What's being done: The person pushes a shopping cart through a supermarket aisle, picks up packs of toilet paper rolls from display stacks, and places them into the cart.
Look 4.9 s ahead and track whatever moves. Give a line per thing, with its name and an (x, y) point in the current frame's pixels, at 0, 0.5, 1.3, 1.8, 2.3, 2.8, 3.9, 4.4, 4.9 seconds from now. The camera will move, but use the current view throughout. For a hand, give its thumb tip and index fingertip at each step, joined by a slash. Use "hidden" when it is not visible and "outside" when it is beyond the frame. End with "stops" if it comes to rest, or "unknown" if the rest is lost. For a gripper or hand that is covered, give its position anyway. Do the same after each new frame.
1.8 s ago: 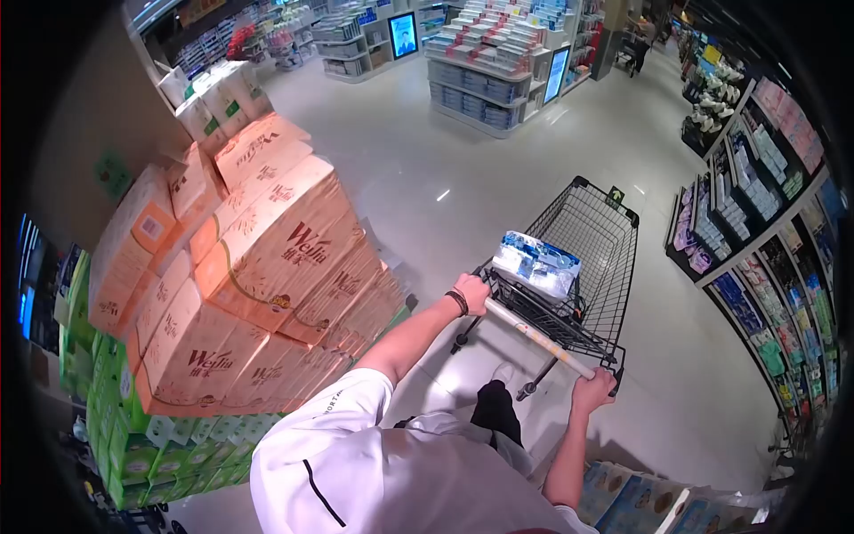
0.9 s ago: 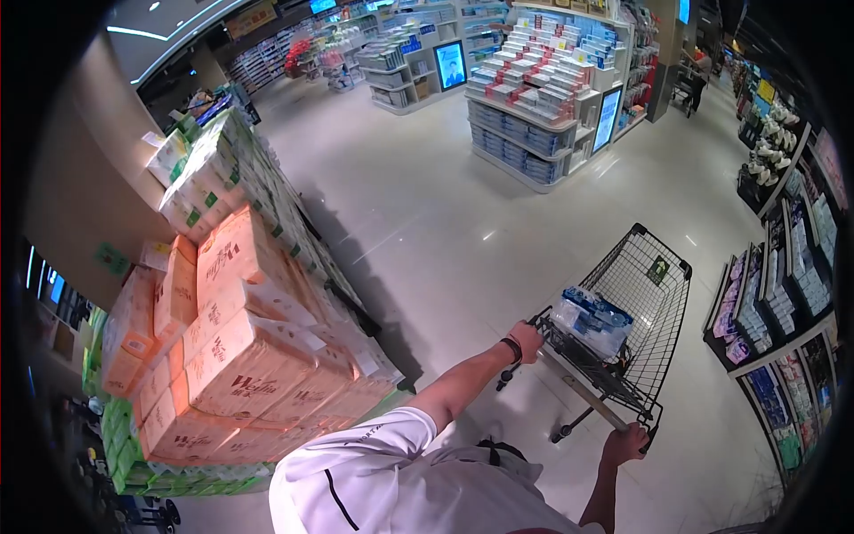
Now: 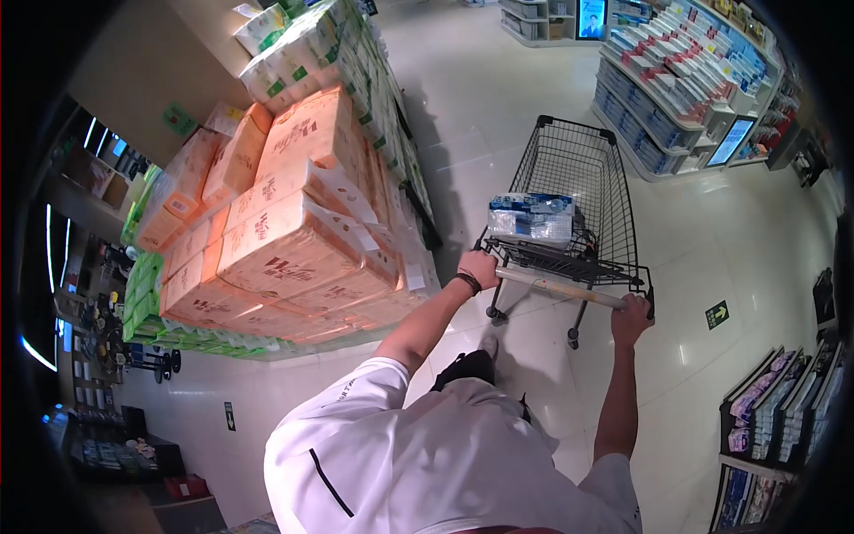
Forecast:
black wire shopping cart: (567, 214) (491, 156) (462, 102) (475, 81) (472, 71) (455, 54) (458, 25) (462, 19) (459, 14)
left hand: (491, 275)/(489, 272) (452, 241)/(449, 240) (442, 167)/(439, 167) (474, 138)/(471, 142) (479, 121)/(476, 123) (448, 99)/(445, 101) (451, 52)/(448, 54) (464, 43)/(461, 44) (446, 39)/(444, 39)
right hand: (622, 310)/(624, 302) (577, 219)/(576, 214) (541, 137)/(538, 132) (551, 107)/(548, 103) (543, 92)/(540, 87) (517, 75)/(516, 71) (505, 39)/(506, 35) (512, 30)/(510, 26) (501, 28)/(500, 26)

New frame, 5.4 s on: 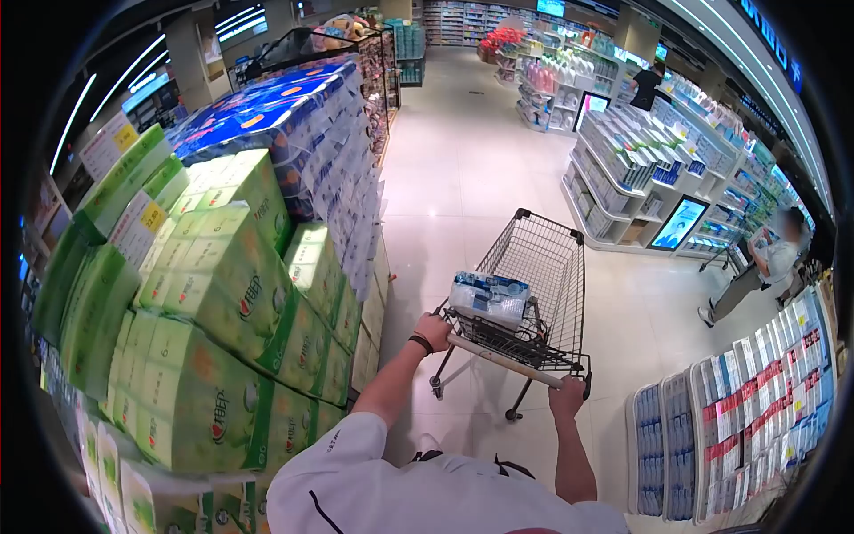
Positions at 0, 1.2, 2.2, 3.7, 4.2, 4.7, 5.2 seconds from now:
black wire shopping cart: (526, 296) (515, 205) (443, 147) (403, 111) (367, 111) (337, 118) (339, 89)
left hand: (444, 339)/(443, 337) (448, 239)/(448, 237) (458, 200)/(453, 199) (432, 155)/(427, 156) (407, 149)/(402, 150) (374, 147)/(369, 147) (373, 145)/(371, 148)
right hand: (555, 387)/(562, 384) (524, 294)/(535, 293) (489, 191)/(486, 172) (444, 146)/(431, 130) (416, 139)/(404, 124) (385, 134)/(372, 123) (328, 112)/(323, 114)

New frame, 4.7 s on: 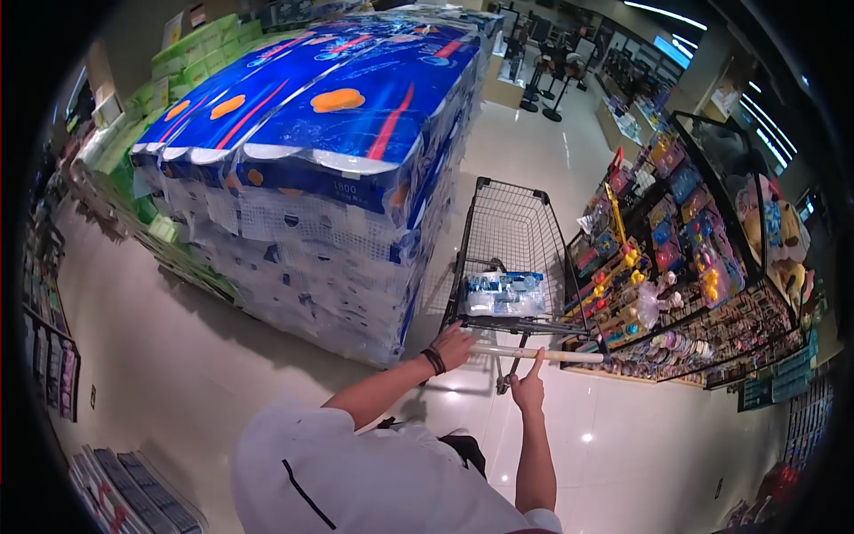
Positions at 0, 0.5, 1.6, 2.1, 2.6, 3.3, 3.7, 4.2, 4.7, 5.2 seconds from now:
black wire shopping cart: (514, 264) (480, 231) stops
blue 10-roll toilet paper pack: (374, 107) (374, 107) (423, 221) (373, 152) (350, 151) (426, 359) stops
left hand: (465, 356)/(470, 345) (344, 337)/(345, 333) (275, 455)/(241, 388) (141, 206)/(143, 208) (122, 230)/(141, 217) (322, 423)/(322, 418) unknown
right hand: (516, 380)/(547, 351) (549, 244)/(550, 236) (553, 114)/(524, 103) (538, 28)/(494, 29) (529, 70)/(493, 74) (506, 232)/(495, 238) (503, 242)/(494, 249) stops

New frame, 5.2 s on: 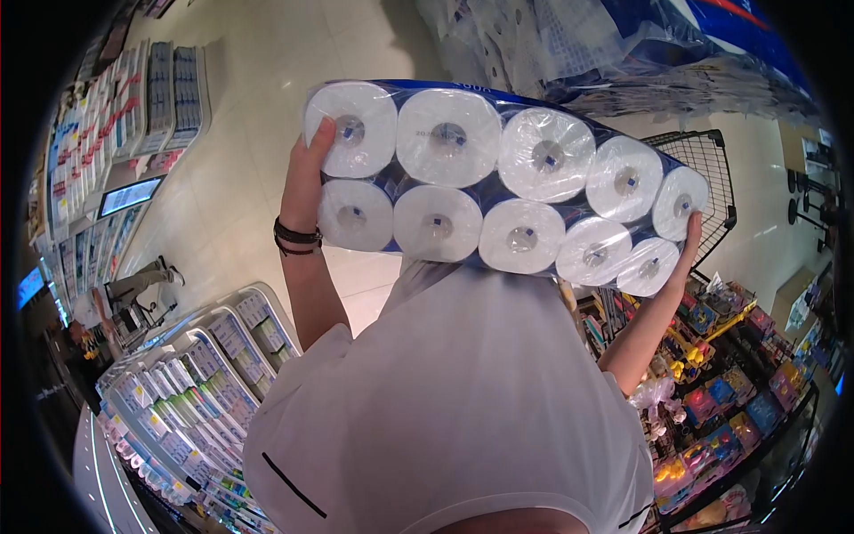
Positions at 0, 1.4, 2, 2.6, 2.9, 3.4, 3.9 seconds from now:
blue 10-roll toilet paper pack: (504, 183) (562, 241) (638, 216) (642, 211) (629, 202) (648, 190) (648, 190)
left hand: (324, 119)/(347, 119) (314, 162)/(291, 85) (668, 283)/(776, 249) (664, 302)/(709, 300) (643, 281)/(654, 251) (640, 242)/(658, 250) (689, 108)/outside
right hand: (701, 214)/(678, 196) (729, 292)/(713, 252) (759, 285)/(757, 268) (675, 229)/(656, 213) (650, 232)/(638, 222) (729, 208)/(732, 201) unknown

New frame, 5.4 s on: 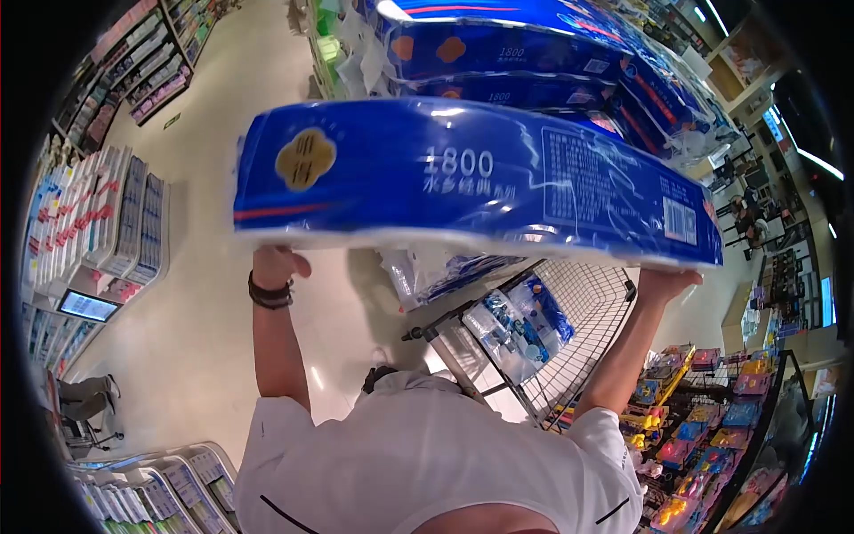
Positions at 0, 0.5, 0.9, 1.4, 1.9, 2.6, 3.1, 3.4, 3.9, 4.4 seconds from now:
blue 10-roll toilet paper pack: (487, 180) (458, 294) (479, 293) (482, 262) (458, 329) (482, 342) (620, 281) (576, 293) (580, 307) (609, 311)
left hand: (278, 247)/(277, 202) (227, 189)/(278, 173) (245, 234)/(287, 208) (239, 231)/(254, 203) (289, 262)/(308, 261) (326, 332)/(321, 294) (641, 317)/(689, 307) (581, 325)/(614, 321) (586, 343)/(605, 329) (524, 360)/(539, 357)
right hand: (704, 281)/(684, 230) (664, 349)/(656, 288) (668, 358)/(662, 299) (675, 340)/(671, 288) (642, 314)/(632, 309) (648, 371)/(632, 357) (637, 336)/(636, 325) (565, 396)/(564, 390) (551, 419)/(555, 415) (564, 426)/(569, 421)

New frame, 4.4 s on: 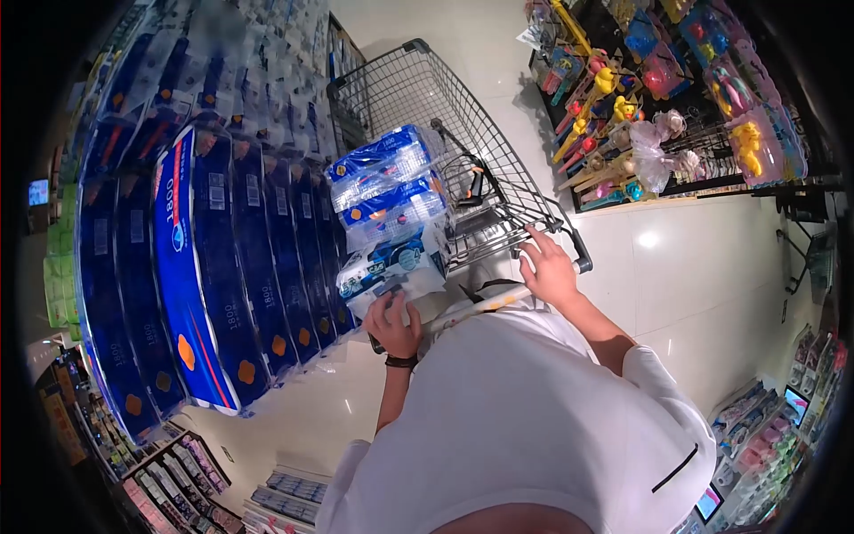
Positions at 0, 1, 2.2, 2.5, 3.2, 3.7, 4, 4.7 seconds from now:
black wire shopping cart: (447, 180) (440, 67) outside outside outside outside outside outside
blue 10-roll toilet paper pack: (391, 206) (369, 79) (359, 3) (357, 3) outside outside outside outside
blue 10-roll toilet paper pack: (379, 163) (366, 37) outside outside outside outside outside outside
left hand: (405, 306)/(402, 294) (393, 158)/(385, 167) (371, 46)/(358, 54) (369, 47)/(352, 47) (399, 30)/(380, 31) (424, 10)/(417, 8) outside outside
right hand: (525, 260)/(524, 248) (480, 155)/(486, 128) (444, 56)/(444, 26) (458, 44)/(460, 19) (464, 25)/outside outside outside outside

